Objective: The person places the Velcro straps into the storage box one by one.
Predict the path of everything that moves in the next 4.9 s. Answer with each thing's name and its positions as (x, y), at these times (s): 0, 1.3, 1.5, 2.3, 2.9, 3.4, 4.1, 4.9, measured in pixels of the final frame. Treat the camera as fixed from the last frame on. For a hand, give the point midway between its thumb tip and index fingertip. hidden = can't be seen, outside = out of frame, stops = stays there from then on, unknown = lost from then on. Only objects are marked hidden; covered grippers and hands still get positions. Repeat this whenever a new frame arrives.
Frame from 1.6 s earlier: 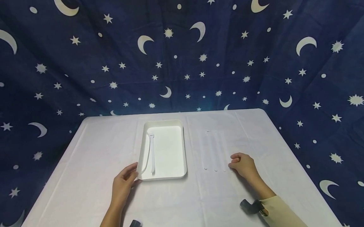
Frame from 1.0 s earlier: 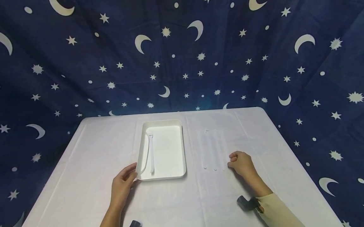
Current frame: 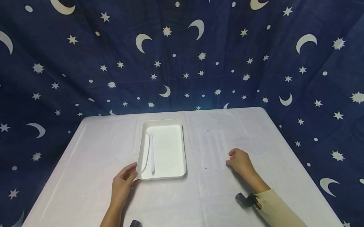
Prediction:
white Velcro strap: (227, 150) (227, 149) (227, 149) (226, 147) (225, 147) (219, 149) (212, 148) (204, 147)
right hand: (231, 160) (231, 158) (231, 158) (231, 154) (229, 152) (224, 155) (217, 155) (207, 152)

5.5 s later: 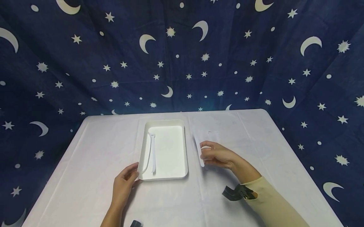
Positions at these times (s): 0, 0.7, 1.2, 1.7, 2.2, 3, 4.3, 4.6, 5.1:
white Velcro strap: (198, 148) (186, 148) (178, 148) (174, 150) (169, 151) (162, 155) (158, 156) stops
right hand: (201, 154) (189, 157) (181, 157) (176, 158) (171, 160) (163, 161) (162, 164) (169, 156) (207, 147)

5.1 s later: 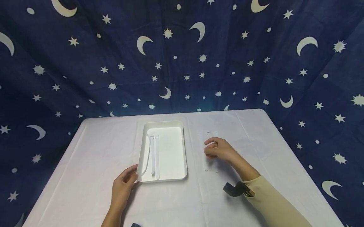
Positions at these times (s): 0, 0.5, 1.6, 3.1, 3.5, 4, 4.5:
right hand: (206, 148) (224, 154) (225, 162) (225, 163) (225, 161) stops

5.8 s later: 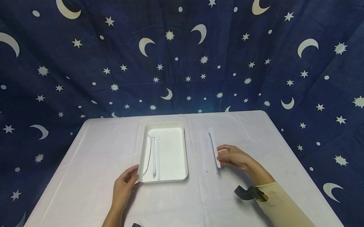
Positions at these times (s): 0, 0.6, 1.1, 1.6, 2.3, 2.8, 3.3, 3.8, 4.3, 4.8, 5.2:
white Velcro strap: (215, 148) (205, 147) (193, 147) (181, 148) (171, 152) (167, 154) (164, 157) stops
right hand: (219, 156) (208, 154) (196, 153) (184, 156) (173, 161) (168, 162) (166, 165) (164, 167) (164, 169) (167, 168) (194, 155)

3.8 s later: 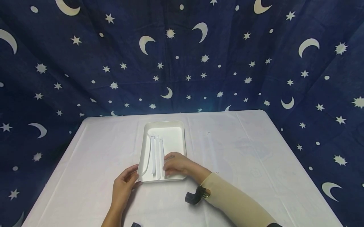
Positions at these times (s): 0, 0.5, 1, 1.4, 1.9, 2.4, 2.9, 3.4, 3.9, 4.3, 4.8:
right hand: (164, 166) (164, 169) (167, 167) (194, 154) (219, 158) (218, 162) (217, 162) (217, 160) (216, 158) (215, 154) (216, 151)

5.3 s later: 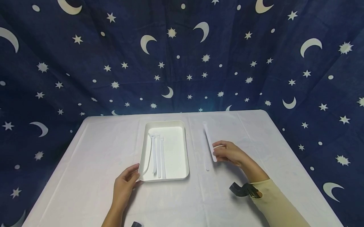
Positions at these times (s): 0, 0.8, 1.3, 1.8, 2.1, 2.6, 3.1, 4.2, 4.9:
white Velcro strap: (210, 142) (195, 141) (184, 144) (176, 149) (171, 151) (168, 152) (166, 155) stops
right hand: (214, 151) (197, 150) (185, 155) (179, 159) (175, 163) (172, 163) (169, 165) (182, 155) (211, 161)

